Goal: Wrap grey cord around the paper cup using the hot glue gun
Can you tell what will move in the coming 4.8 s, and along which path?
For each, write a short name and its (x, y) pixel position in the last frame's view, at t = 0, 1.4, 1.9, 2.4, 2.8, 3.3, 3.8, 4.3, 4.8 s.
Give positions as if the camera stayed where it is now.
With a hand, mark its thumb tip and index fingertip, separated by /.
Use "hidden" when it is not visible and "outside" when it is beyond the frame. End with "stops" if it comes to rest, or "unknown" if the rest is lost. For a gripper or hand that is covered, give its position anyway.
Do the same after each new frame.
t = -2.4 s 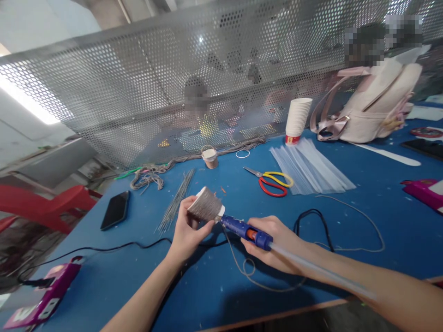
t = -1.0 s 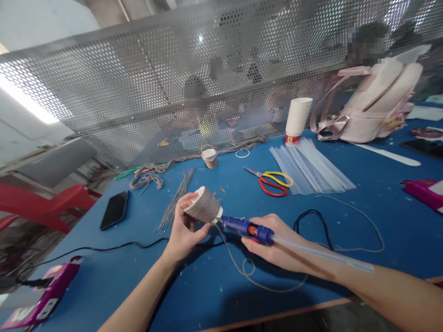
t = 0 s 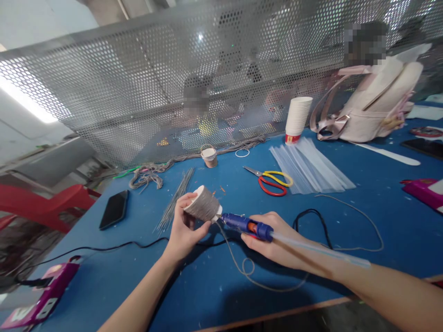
cord-wrapped paper cup: (204, 205) (204, 208) (204, 208) (204, 209) (200, 208) (205, 208) (210, 210) (215, 216) (216, 217)
blue hot glue gun: (246, 226) (251, 216) (251, 220) (252, 217) (257, 204) (254, 200) stops
left hand: (211, 221)/(193, 206) (208, 224)/(196, 199) (208, 224)/(197, 200) (208, 226)/(197, 201) (201, 225)/(193, 198) (210, 227)/(197, 204) (215, 226)/(203, 211) (222, 231)/(211, 219) (224, 235)/(211, 218)
right hand: (244, 237)/(257, 242) (247, 229)/(261, 232) (250, 233)/(257, 237) (249, 231)/(262, 233) (259, 216)/(259, 210) (244, 216)/(234, 209) (230, 233)/(231, 234) (233, 226)/(231, 229) (235, 228)/(235, 231)

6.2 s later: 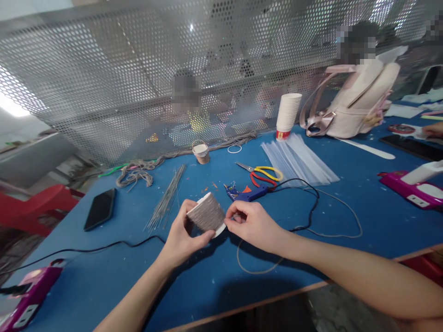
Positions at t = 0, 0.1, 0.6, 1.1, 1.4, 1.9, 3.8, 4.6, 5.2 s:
cord-wrapped paper cup: (207, 214) (207, 214) (207, 215) (205, 211) (210, 202) (209, 203) (197, 200) stops
blue hot glue gun: (245, 195) (245, 195) (245, 195) (245, 195) (245, 195) (245, 195) hidden (239, 224) (238, 230)
left hand: (213, 229)/(202, 215) (213, 228)/(202, 214) (212, 232)/(201, 215) (200, 215)/(192, 199) (199, 206)/(192, 189) (215, 218)/(197, 192) (205, 212)/(186, 201) (208, 214)/(190, 204) (209, 214)/(190, 203)
right hand: (227, 223)/(230, 225) (228, 223)/(229, 225) (225, 224)/(228, 221) (221, 226)/(216, 203) (223, 215)/(220, 195) (223, 217)/(219, 200) unknown

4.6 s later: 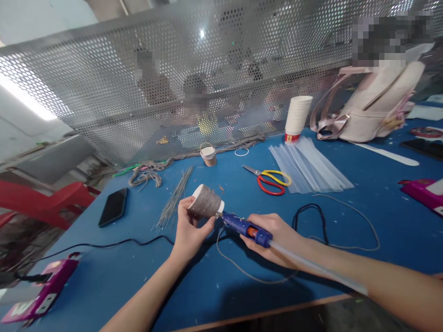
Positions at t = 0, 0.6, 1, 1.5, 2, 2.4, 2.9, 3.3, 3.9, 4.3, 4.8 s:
blue hot glue gun: (246, 229) (244, 234) (249, 223) (251, 220) (252, 218) (249, 226) (252, 219) (253, 217) (254, 215) (250, 227) (253, 218)
right hand: (245, 238)/(256, 239) (250, 244)/(254, 242) (245, 232)/(258, 237) (246, 230)/(261, 234) (248, 228)/(262, 233) (245, 235)/(259, 239) (248, 229)/(263, 234) (250, 226)/(266, 231) (249, 226)/(265, 230) (246, 236)/(260, 240) (249, 227)/(264, 233)

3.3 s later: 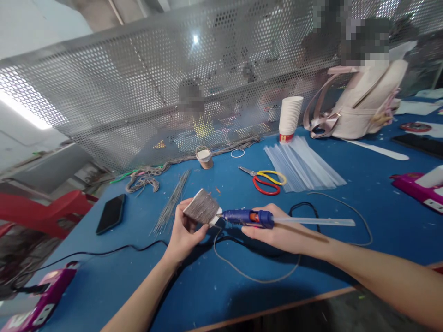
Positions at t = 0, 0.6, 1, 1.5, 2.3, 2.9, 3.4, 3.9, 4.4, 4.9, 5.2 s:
cord-wrapped paper cup: (203, 207) (203, 208) (203, 207) (203, 206) (196, 206) (210, 206) (214, 211) (219, 218) stops
blue hot glue gun: (247, 218) (248, 216) (244, 228) (247, 219) (251, 208) (249, 205) stops
long grey cord: (242, 274) (242, 274) (242, 274) (242, 274) (242, 274) (249, 276) (254, 274) (258, 272) stops
left hand: (209, 223)/(193, 207) (210, 224)/(194, 209) (211, 222)/(195, 209) (210, 222)/(193, 206) (200, 217)/(185, 204) (217, 223)/(202, 214) (221, 225)/(208, 212) (227, 231)/(216, 220) (227, 231)/(215, 219) stops
right hand: (245, 227)/(260, 231) (244, 227)/(259, 231) (241, 237)/(255, 240) (244, 228)/(258, 234) (263, 208)/(254, 206) (227, 242)/(221, 219) (233, 225)/(231, 227) (234, 221)/(234, 229) (235, 224)/(236, 230) (236, 222)/(238, 229) (237, 221)/(240, 229)

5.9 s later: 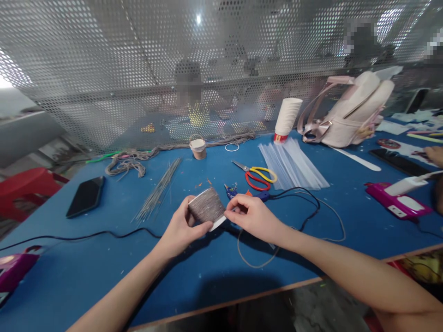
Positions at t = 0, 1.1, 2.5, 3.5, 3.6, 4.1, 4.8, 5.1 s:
cord-wrapped paper cup: (207, 208) (215, 201) (199, 195) (162, 177) (159, 176) (172, 183) (189, 190) (191, 192)
blue hot glue gun: (244, 196) (244, 196) (244, 196) (244, 196) (244, 196) (239, 203) (235, 194) (229, 190)
long grey cord: (246, 262) (246, 262) (215, 245) (199, 293) (212, 282) (220, 282) stops
left hand: (213, 222)/(203, 205) (214, 220)/(204, 191) (205, 210)/(187, 189) (184, 199)/(143, 178) (178, 194)/(141, 176) (181, 197)/(159, 181) (197, 204)/(179, 187) (197, 205)/(179, 186)
right hand: (226, 214)/(230, 218) (223, 216)/(226, 198) (233, 271)/(222, 262) outside/(217, 326) outside/(233, 306) (252, 203)/(236, 195) (238, 210)/(233, 202) (231, 209)/(227, 207)

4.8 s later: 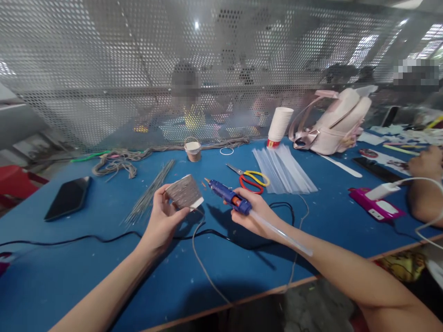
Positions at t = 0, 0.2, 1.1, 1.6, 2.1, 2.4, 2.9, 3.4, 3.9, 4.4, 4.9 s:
blue hot glue gun: (230, 196) (225, 193) (219, 215) (218, 219) (218, 222) (216, 225) (218, 223) (221, 218) (220, 219) (221, 221) (218, 225)
right hand: (234, 214)/(229, 205) (226, 212)/(222, 210) (219, 227)/(225, 229) (219, 228)/(228, 234) (221, 229)/(227, 235) (219, 229)/(225, 236) (221, 227)/(228, 235) (221, 225)/(231, 233) (221, 226)/(232, 233) (220, 228)/(233, 234) (219, 232)/(229, 238)

